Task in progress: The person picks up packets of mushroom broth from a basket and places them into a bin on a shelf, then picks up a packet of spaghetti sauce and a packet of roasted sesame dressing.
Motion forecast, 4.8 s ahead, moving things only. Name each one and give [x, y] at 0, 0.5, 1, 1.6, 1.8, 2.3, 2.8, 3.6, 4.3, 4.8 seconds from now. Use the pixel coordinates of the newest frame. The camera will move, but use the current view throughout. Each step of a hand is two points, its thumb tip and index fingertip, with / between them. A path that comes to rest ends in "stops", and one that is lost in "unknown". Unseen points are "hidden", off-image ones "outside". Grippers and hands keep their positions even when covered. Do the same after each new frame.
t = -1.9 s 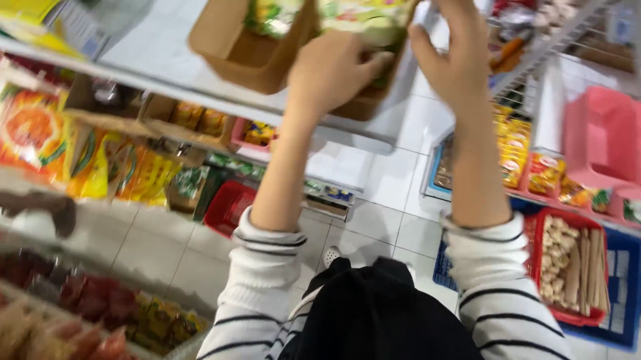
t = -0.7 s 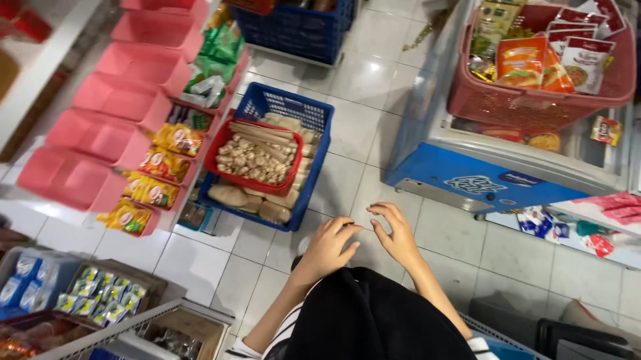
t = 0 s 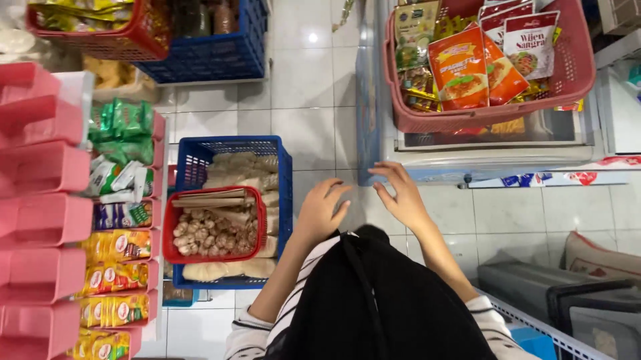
yellow-green mushroom broth packet: [415, 42] [415, 42] [416, 58] [425, 105] [375, 166] [367, 321] outside outside outside outside
left hand: [348, 204]/[349, 188] [395, 159]/[400, 146] [406, 111]/[405, 94] [399, 145]/[384, 127] [372, 166]/[367, 155] [352, 303]/[340, 284] outside outside outside outside
right hand: [375, 187]/[371, 172] [429, 126]/[433, 106] [423, 75]/[440, 54] [434, 92]/[438, 84] [380, 147]/[372, 131] [386, 322]/[358, 333] outside outside unknown

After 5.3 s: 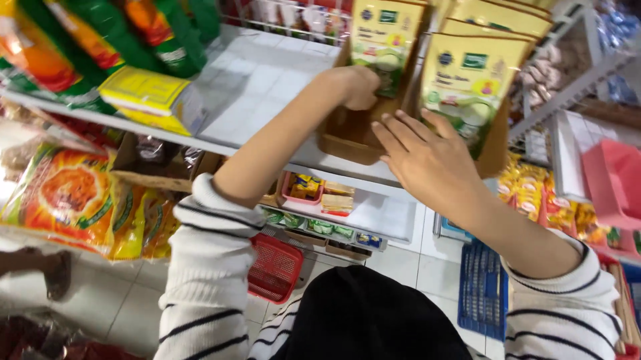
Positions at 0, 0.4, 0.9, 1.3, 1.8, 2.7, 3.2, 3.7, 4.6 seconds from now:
yellow-green mushroom broth packet: [383, 44] [301, 17] stops
left hand: [368, 100]/[365, 96] [410, 175]/[427, 156] outside outside outside outside outside outside outside
right hand: [386, 160]/[379, 126] [508, 281]/[517, 266] outside outside outside outside outside outside outside

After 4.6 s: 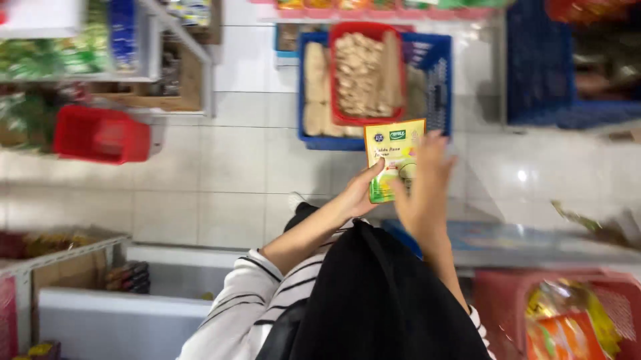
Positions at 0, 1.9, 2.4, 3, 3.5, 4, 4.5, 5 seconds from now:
yellow-green mushroom broth packet: [394, 160] hidden outside outside outside outside outside hidden
left hand: [378, 159]/[399, 159] outside outside outside outside outside outside/[18, 89] [203, 213]/[222, 212]

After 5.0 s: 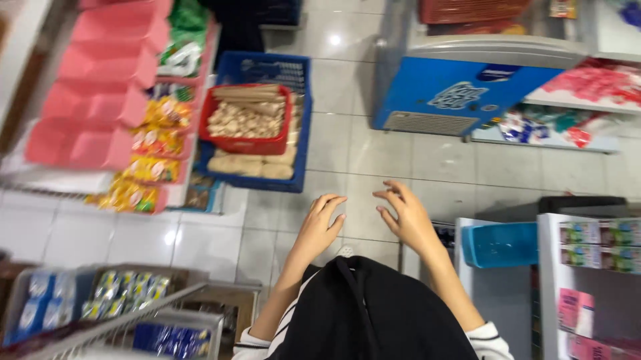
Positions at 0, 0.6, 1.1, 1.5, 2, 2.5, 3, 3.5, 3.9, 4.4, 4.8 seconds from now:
orange spaghetti sauce pouch: hidden hidden outside outside outside outside [320, 216] [288, 351] outside outside outside
left hand: [342, 217]/[344, 199] [434, 132]/[437, 118] [458, 73]/[464, 59] [470, 54]/[471, 38] [473, 60]/[460, 52] [389, 61]/[392, 58] [293, 212]/[290, 204] outside/[261, 350] outside outside outside
right hand: [378, 209]/[375, 195] [472, 139]/[475, 127] [500, 68]/[502, 55] [494, 39]/[503, 34] [478, 42]/[482, 41] [435, 63]/[438, 61] [338, 188]/[332, 182] [299, 302]/[290, 301] outside outside outside

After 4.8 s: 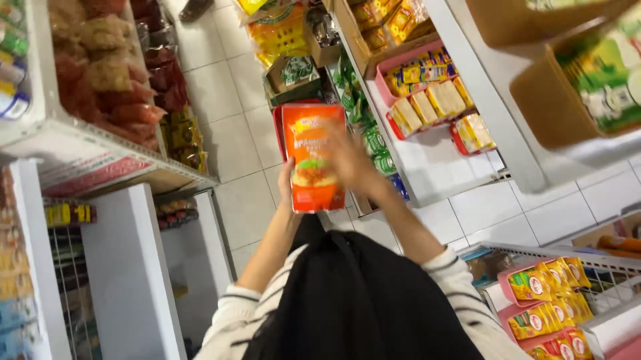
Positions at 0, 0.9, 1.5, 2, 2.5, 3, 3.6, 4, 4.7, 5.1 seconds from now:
orange spaghetti sauce pouch: [314, 157] outside outside outside outside hidden hidden hidden hidden hidden
left hand: [291, 160]/[315, 151] outside outside outside [343, 115]/[374, 107] [400, 297]/[422, 306] outside outside outside outside

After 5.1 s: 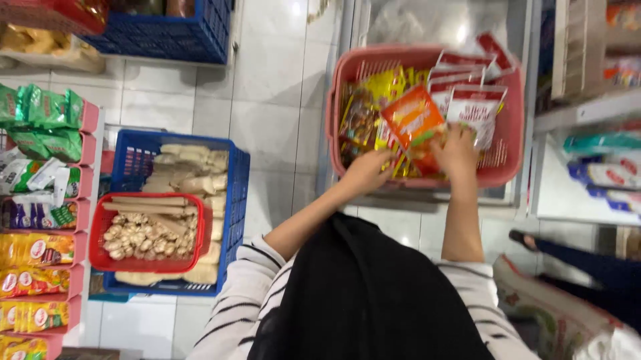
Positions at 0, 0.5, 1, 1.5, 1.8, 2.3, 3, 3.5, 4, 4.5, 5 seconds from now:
orange spaghetti sauce pouch: [418, 127] [408, 155] [338, 234] [341, 249] [335, 243] [308, 338] outside outside outside outside hidden
left hand: [394, 166]/[397, 156] [368, 161]/[363, 144] [308, 207]/[314, 202] [327, 242]/[328, 240] [317, 243]/[316, 253] [292, 353]/outside outside outside outside outside unknown
right hand: [433, 140]/[451, 122] [421, 170]/[424, 166] [363, 229]/[363, 217] [355, 220]/[352, 216] [339, 205]/[336, 203] [298, 285]/[293, 288] outside outside outside outside unknown

